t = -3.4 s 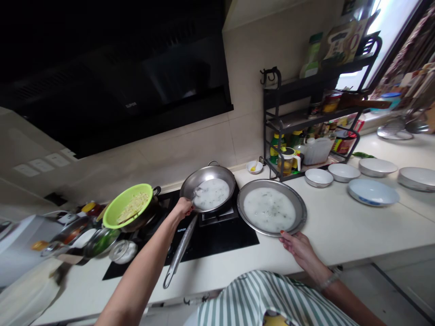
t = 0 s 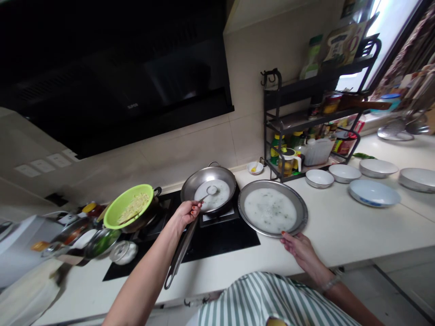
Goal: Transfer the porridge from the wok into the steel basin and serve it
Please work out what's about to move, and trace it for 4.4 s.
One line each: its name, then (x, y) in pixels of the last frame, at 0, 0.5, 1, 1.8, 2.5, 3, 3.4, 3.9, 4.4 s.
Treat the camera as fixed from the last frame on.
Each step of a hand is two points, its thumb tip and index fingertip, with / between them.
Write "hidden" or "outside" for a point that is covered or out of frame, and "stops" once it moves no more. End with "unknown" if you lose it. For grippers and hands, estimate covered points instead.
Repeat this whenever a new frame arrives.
small steel ladle: (206, 196) (209, 197) (231, 197) (215, 190) (202, 201) (209, 199) (211, 199) (219, 197) (243, 209)
left hand: (199, 205)/(201, 200) (202, 206)/(204, 202) (222, 209)/(224, 206) (212, 204)/(212, 204) (197, 209)/(196, 207) (200, 208)/(202, 203) (202, 208)/(204, 204) (208, 207)/(211, 205) (235, 222)/(236, 223)

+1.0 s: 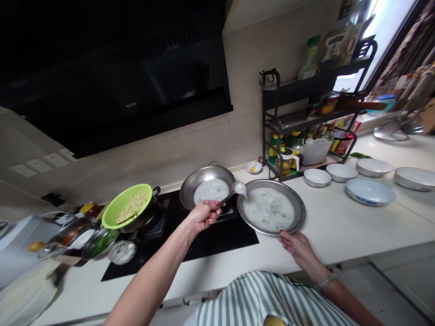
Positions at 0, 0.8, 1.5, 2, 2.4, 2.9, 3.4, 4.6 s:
small steel ladle: (230, 196) (214, 190) (201, 201) (208, 198) (210, 198) (218, 196) (242, 207) (198, 196)
left hand: (221, 208)/(223, 205) (211, 203)/(211, 204) (196, 208)/(195, 207) (199, 207)/(201, 203) (201, 207)/(203, 203) (207, 206)/(210, 204) (233, 221)/(235, 221) (201, 203)/(199, 202)

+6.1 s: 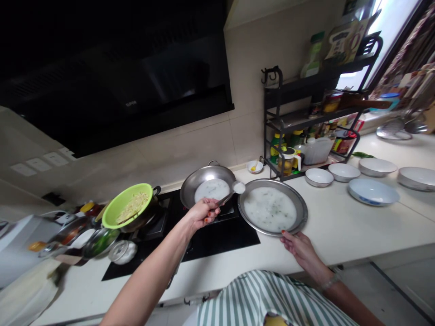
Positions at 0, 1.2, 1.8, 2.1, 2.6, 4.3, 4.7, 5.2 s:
small steel ladle: (230, 195) (193, 200) (208, 200) (210, 199) (213, 198) hidden (207, 195) (208, 197)
left hand: (221, 207)/(222, 205) (192, 211)/(191, 209) (200, 209)/(201, 206) (202, 207)/(203, 204) (205, 207)/(207, 204) unknown

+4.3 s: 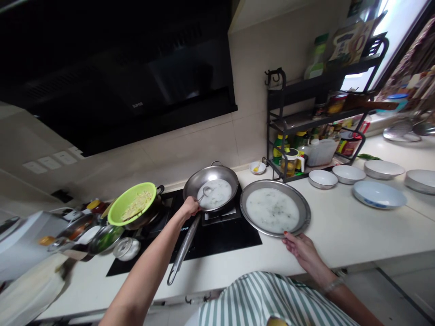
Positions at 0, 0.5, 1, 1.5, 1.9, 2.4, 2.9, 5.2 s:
small steel ladle: hidden (209, 195) (211, 196) (234, 198) (247, 205) (208, 187) hidden hidden

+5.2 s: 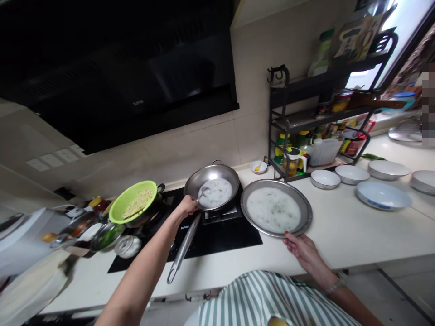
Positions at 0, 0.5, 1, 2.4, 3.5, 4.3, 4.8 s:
small steel ladle: hidden (213, 196) (224, 193) (260, 204) (237, 191) (242, 191) (240, 188)
right hand: (283, 234)/(293, 234) (283, 234)/(292, 233) (283, 234)/(292, 233) (258, 223)/(255, 220) (241, 209)/(242, 201) (254, 202)/(251, 200) (254, 200)/(248, 194)

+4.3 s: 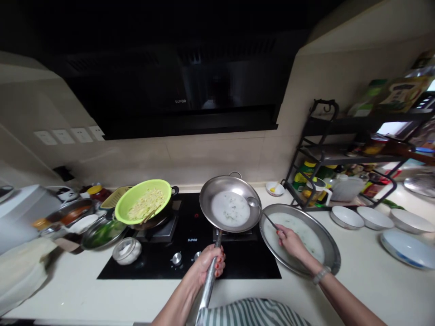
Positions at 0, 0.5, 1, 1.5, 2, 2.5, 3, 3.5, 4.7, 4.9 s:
small steel ladle: (263, 213) (262, 209) (247, 195) (238, 190) (232, 195) (232, 200) (244, 198) (260, 213) (276, 228) (286, 231)
left hand: (224, 255)/(221, 250) (232, 260)/(225, 256) (230, 263)/(226, 256) (230, 264)/(226, 257) (230, 266)/(227, 258) (231, 264)/(227, 258) stops
right hand: (278, 230)/(272, 225) (279, 227)/(270, 218) (261, 212)/(253, 202) (257, 204)/(247, 197) (255, 206)/(244, 201) (258, 212)/(245, 207) (266, 212)/(256, 208) (278, 224)/(269, 221) (303, 244)/(298, 238) (318, 252)/(311, 245)

